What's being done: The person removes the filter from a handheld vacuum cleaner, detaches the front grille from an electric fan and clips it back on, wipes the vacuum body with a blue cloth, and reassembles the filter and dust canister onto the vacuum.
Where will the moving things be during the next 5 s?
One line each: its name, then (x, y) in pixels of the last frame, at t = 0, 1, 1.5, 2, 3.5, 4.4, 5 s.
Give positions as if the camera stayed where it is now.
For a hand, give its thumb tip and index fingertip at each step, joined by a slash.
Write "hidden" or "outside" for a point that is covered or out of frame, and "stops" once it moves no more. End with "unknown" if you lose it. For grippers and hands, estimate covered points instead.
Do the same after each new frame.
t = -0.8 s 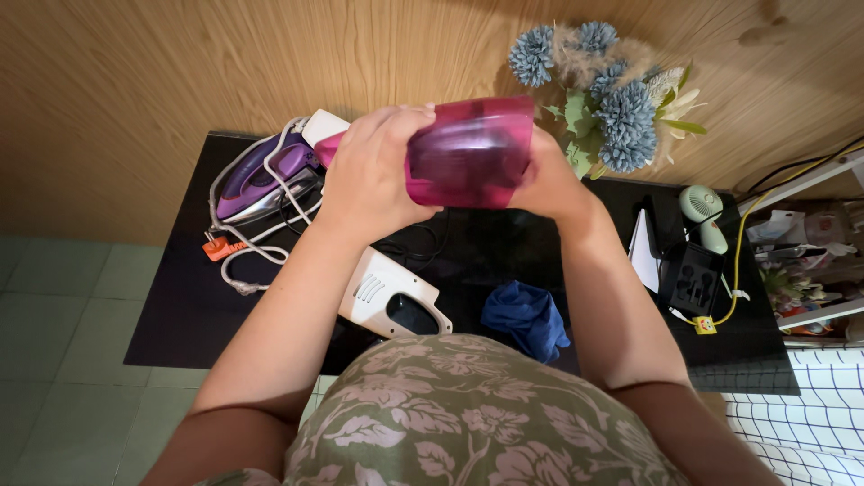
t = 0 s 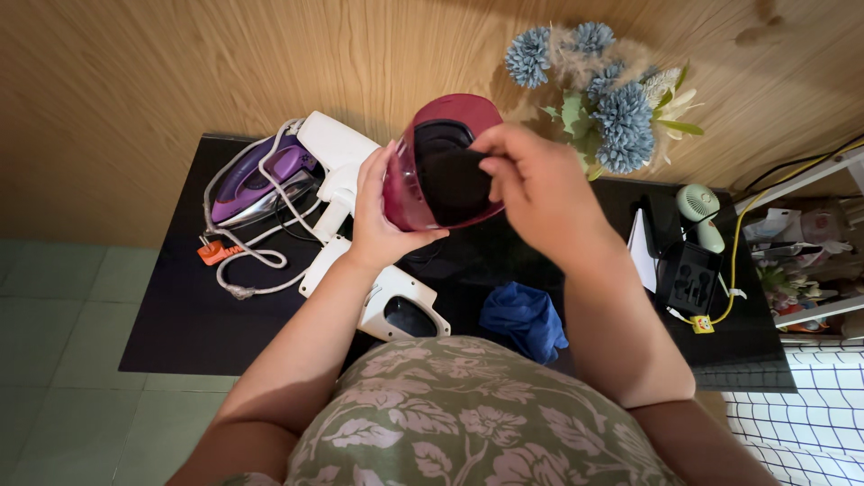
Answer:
translucent pink dust canister: (435, 165) (421, 173) (420, 174) (342, 172) (225, 292) (279, 270) (292, 274)
black vacuum filter: (450, 171) (426, 178) (424, 179) (343, 177) (236, 284) (304, 260) hidden
white handheld vacuum body: (387, 300) (387, 300) (387, 300) (387, 300) (408, 281) (423, 284) (426, 279)
left hand: (443, 234)/(389, 149) (431, 229)/(378, 147) (431, 229)/(377, 149) (371, 229)/(290, 161) (276, 322)/(157, 286) (319, 302)/(234, 250) (329, 295)/(271, 246)
right hand: (490, 163)/(482, 151) (460, 163)/(439, 144) (438, 163)/(441, 139) (440, 220)/(446, 213) (439, 306)/(421, 311) (478, 311)/(467, 339) (474, 296)/(455, 318)

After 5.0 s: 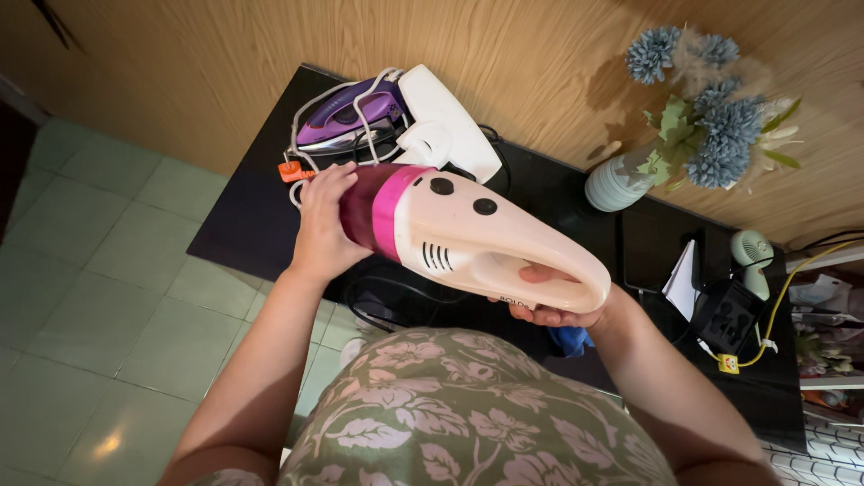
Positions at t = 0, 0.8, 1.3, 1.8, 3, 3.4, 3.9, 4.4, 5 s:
translucent pink dust canister: (362, 209) (405, 216) (448, 205) (445, 214) (434, 193) (375, 168) (370, 112) (389, 88) (414, 70)
white handheld vacuum body: (491, 243) (529, 197) (536, 128) (510, 138) (491, 122) (513, 154) (497, 203) (491, 196) (487, 212)
left hand: (386, 240)/(354, 176) (424, 249)/(403, 180) (478, 239)/(429, 165) (457, 215)/(440, 120) (468, 214)/(415, 134) (428, 206)/(409, 128) (407, 179)/(443, 142) (372, 73)/(340, 65) (381, 74)/(358, 48)
right hand: (528, 274)/(499, 293) (632, 164)/(597, 161) (595, 54)/(587, 63) (540, 66)/(530, 50) outside/(497, 5) (564, 145)/(569, 120) (519, 247)/(534, 228) (499, 248)/(521, 230) (504, 248)/(514, 236)

